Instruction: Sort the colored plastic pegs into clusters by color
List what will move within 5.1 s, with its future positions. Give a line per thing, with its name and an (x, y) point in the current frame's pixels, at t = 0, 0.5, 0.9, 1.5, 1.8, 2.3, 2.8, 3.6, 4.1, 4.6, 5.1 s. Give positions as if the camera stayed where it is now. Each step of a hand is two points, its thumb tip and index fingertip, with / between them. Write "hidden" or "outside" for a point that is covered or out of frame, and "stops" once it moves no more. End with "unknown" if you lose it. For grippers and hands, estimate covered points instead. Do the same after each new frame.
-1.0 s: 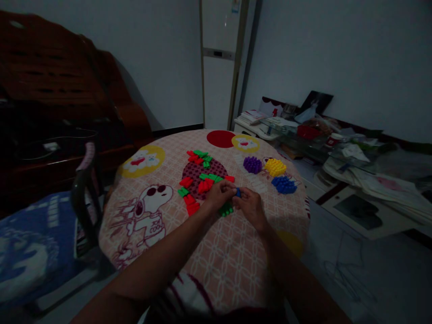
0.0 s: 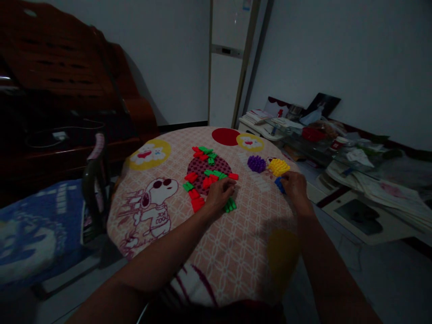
red plastic peg: (209, 182) (209, 182) (209, 182) (209, 182) (210, 181) (210, 179) (205, 177) (219, 181) (231, 181) (263, 176) (263, 177)
left hand: (234, 189)/(236, 185) (234, 188)/(236, 185) (223, 178)/(225, 176) (199, 170)/(200, 166) (213, 183)/(216, 178) (211, 182)/(213, 173) (197, 178)/(205, 170) (217, 179)/(219, 175) (227, 184)/(227, 178) (200, 172)/(203, 167) (193, 175)/(195, 173)
right hand: (282, 179)/(280, 178) (283, 176)/(282, 176) (249, 178)/(247, 182) (242, 175)/(240, 176) (233, 181)/(235, 178) (232, 184)/(234, 182) (236, 183)/(237, 184) (234, 180)/(234, 179) (237, 180)/(236, 181) (266, 177)/(265, 179) (250, 175)/(248, 175)

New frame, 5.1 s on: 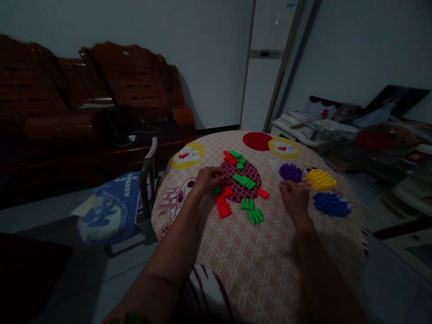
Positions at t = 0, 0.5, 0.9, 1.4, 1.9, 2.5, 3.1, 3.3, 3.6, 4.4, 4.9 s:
red plastic peg: (227, 191) (242, 190) (254, 189) (262, 187) (297, 187) (295, 190) hidden hidden hidden hidden hidden
red plastic peg: (263, 193) (263, 193) (263, 193) (263, 193) (263, 193) (263, 193) (263, 193) (262, 193) (267, 196) (276, 203) (278, 206)
left hand: (222, 178)/(224, 176) (239, 186)/(239, 182) (254, 190)/(255, 183) (257, 192)/(261, 181) (253, 191)/(257, 186) (250, 186)/(253, 182) (234, 177)/(238, 173) stops
right hand: (282, 184)/(280, 184) (259, 191)/(258, 190) (252, 195)/(253, 191) (266, 188)/(263, 188) (301, 187)/(299, 188) (300, 191)/(298, 192) (265, 191)/(264, 190) (260, 195)/(260, 194) (265, 199)/(263, 195) (274, 204)/(275, 207) (278, 207)/(276, 204)

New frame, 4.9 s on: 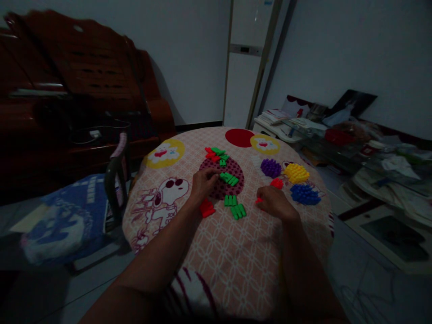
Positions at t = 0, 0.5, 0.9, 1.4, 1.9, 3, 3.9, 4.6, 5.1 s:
red plastic peg: (259, 201) (283, 189) (279, 189) hidden hidden hidden hidden hidden hidden
red plastic peg: hidden hidden hidden (204, 202) (212, 193) (258, 182) (270, 185) hidden hidden
red plastic peg: (208, 210) (208, 210) (208, 210) (208, 210) (208, 210) (208, 210) (208, 210) (227, 197) (258, 181)
left hand: (217, 176)/(221, 172) (216, 175)/(220, 173) (216, 176)/(220, 173) (210, 197)/(214, 193) (210, 197)/(218, 191) (235, 197)/(240, 181) (221, 188)/(226, 184) (226, 199)/(227, 197) (235, 191)/(236, 183)
right hand: (260, 202)/(258, 199) (285, 188)/(283, 188) (283, 190)/(279, 188) (252, 187)/(252, 192) (243, 189)/(242, 193) (260, 181)/(261, 181) (274, 180)/(272, 182) (235, 192)/(235, 195) (260, 185)/(260, 185)

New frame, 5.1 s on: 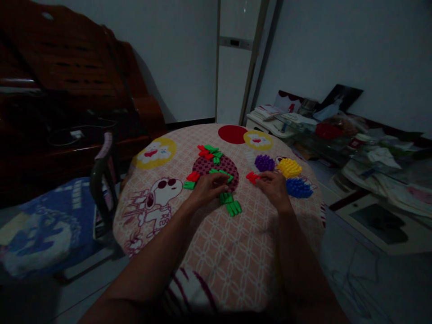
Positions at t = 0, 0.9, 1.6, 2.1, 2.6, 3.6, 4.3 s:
red plastic peg: (252, 177) (265, 183) hidden hidden hidden hidden hidden
red plastic peg: (193, 176) (193, 176) (217, 177) (234, 185) (275, 184) (270, 187) hidden
left hand: (229, 188)/(230, 180) (190, 170)/(192, 165) (220, 182)/(217, 174) (236, 190)/(235, 183) (232, 191)/(236, 182) (230, 190)/(233, 183) (210, 149)/(207, 138)
right hand: (254, 181)/(254, 181) (267, 179)/(266, 178) (234, 185)/(233, 186) (238, 188)/(237, 185) (279, 186)/(279, 184) (271, 193)/(279, 200) (272, 176)/(273, 183)

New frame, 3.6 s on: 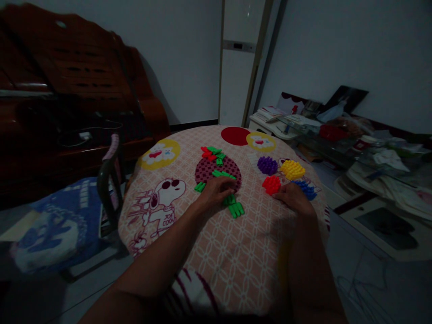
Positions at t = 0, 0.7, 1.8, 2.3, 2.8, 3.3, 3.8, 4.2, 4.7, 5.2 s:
red plastic peg: (211, 158) (211, 158) (211, 170) (237, 177) (248, 182) (288, 188) (281, 187) hidden hidden hidden
red plastic peg: (206, 156) (206, 156) (206, 156) (206, 156) (206, 156) (206, 156) (206, 156) (205, 166) (204, 177) (232, 184)
green plastic peg: (214, 150) (214, 150) (221, 170) stops
green plastic peg: (219, 159) (219, 159) (222, 178) hidden hidden hidden hidden hidden hidden hidden
left hand: (234, 191)/(237, 184) (213, 150)/(211, 139) (214, 174)/(215, 161) (240, 179)/(238, 182) (245, 184)/(248, 185) (242, 184)/(244, 180) (239, 184)/(243, 180) (219, 170)/(221, 166) (208, 180)/(205, 178) (234, 191)/(237, 180)
right hand: (275, 195)/(282, 202) (275, 178)/(276, 184) (259, 180)/(259, 185) (241, 185)/(239, 179) (245, 185)/(245, 179) (289, 190)/(289, 183) (285, 191)/(278, 184) (284, 189)/(279, 183) (274, 180)/(269, 179) (240, 185)/(239, 192)

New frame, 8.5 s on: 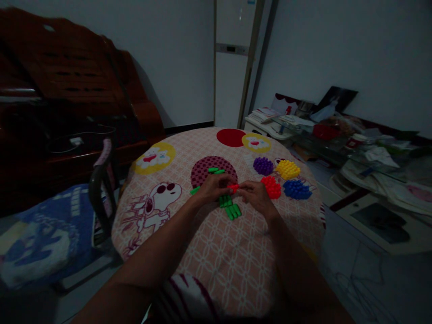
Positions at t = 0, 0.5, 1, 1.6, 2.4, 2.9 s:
red plastic peg: (234, 188) (268, 192) (268, 185) hidden hidden hidden
green plastic peg: (233, 212) (233, 212) (233, 212) (233, 210) (278, 212) (277, 212)
left hand: (236, 192)/(236, 186) (210, 170)/(212, 168) (198, 169)/(201, 166) (199, 175)/(202, 174) stops
right hand: (238, 190)/(237, 191) (267, 191)/(269, 195) (267, 182)/(267, 186) (230, 215)/(235, 211) (283, 207)/(282, 207) (280, 203)/(277, 209)

